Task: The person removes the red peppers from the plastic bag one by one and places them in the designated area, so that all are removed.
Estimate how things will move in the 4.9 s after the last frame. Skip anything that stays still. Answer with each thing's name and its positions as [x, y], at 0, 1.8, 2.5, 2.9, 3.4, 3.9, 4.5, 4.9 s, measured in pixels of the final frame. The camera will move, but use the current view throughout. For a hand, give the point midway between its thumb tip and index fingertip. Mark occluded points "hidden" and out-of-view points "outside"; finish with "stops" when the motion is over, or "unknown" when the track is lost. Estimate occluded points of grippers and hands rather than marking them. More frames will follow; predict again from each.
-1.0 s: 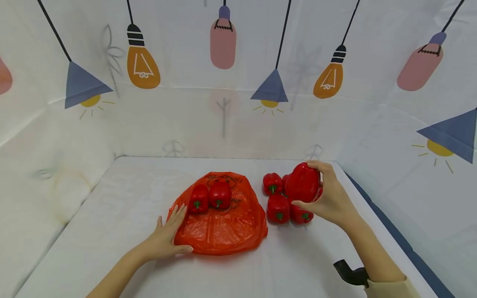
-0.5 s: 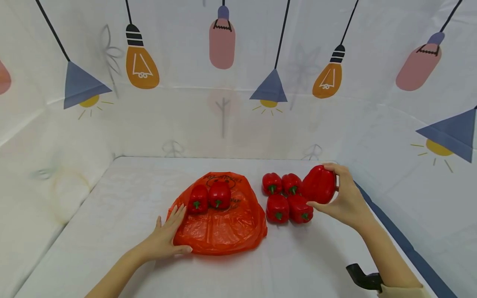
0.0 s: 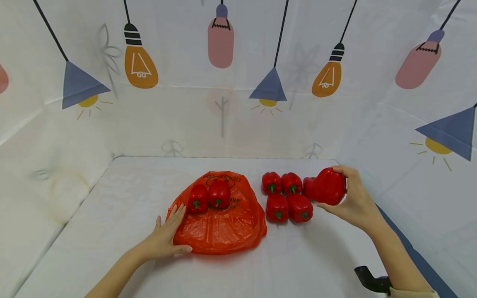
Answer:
red bell pepper: [329, 187] [321, 208] [324, 211] stops
right hand: [330, 189] [318, 207] [291, 202] [274, 201] [247, 194] [222, 183] [215, 177] [214, 185]

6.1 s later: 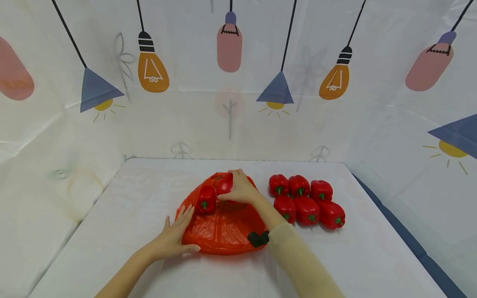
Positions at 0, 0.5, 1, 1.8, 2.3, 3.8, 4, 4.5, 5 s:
red bell pepper: [227, 185] [227, 177] [224, 174] [234, 175] [250, 176] [301, 191] [305, 192] [301, 221] [295, 242]
right hand: [223, 185] [223, 176] [219, 174] [230, 177] [246, 178] [302, 194] [305, 196] [299, 226] [291, 247]

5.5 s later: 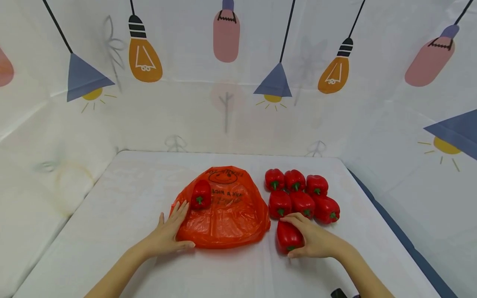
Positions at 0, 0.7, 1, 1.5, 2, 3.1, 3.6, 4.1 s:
right hand: [286, 240] [286, 212] [275, 208] [252, 199] [230, 191] [203, 185] [197, 191] [197, 193]

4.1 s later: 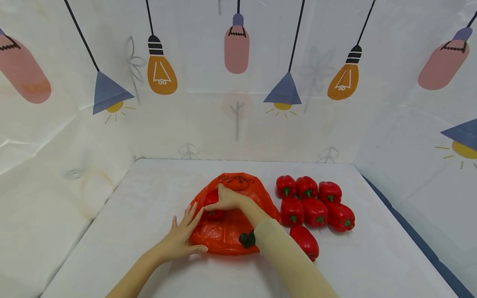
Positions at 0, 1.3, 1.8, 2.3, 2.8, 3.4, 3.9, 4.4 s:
red bell pepper: [214, 204] [230, 173] [240, 172] [258, 175] [277, 177] [303, 187] [322, 202] [327, 235]
right hand: [210, 198] [227, 174] [238, 175] [256, 177] [277, 180] [307, 191] [325, 208] [327, 242]

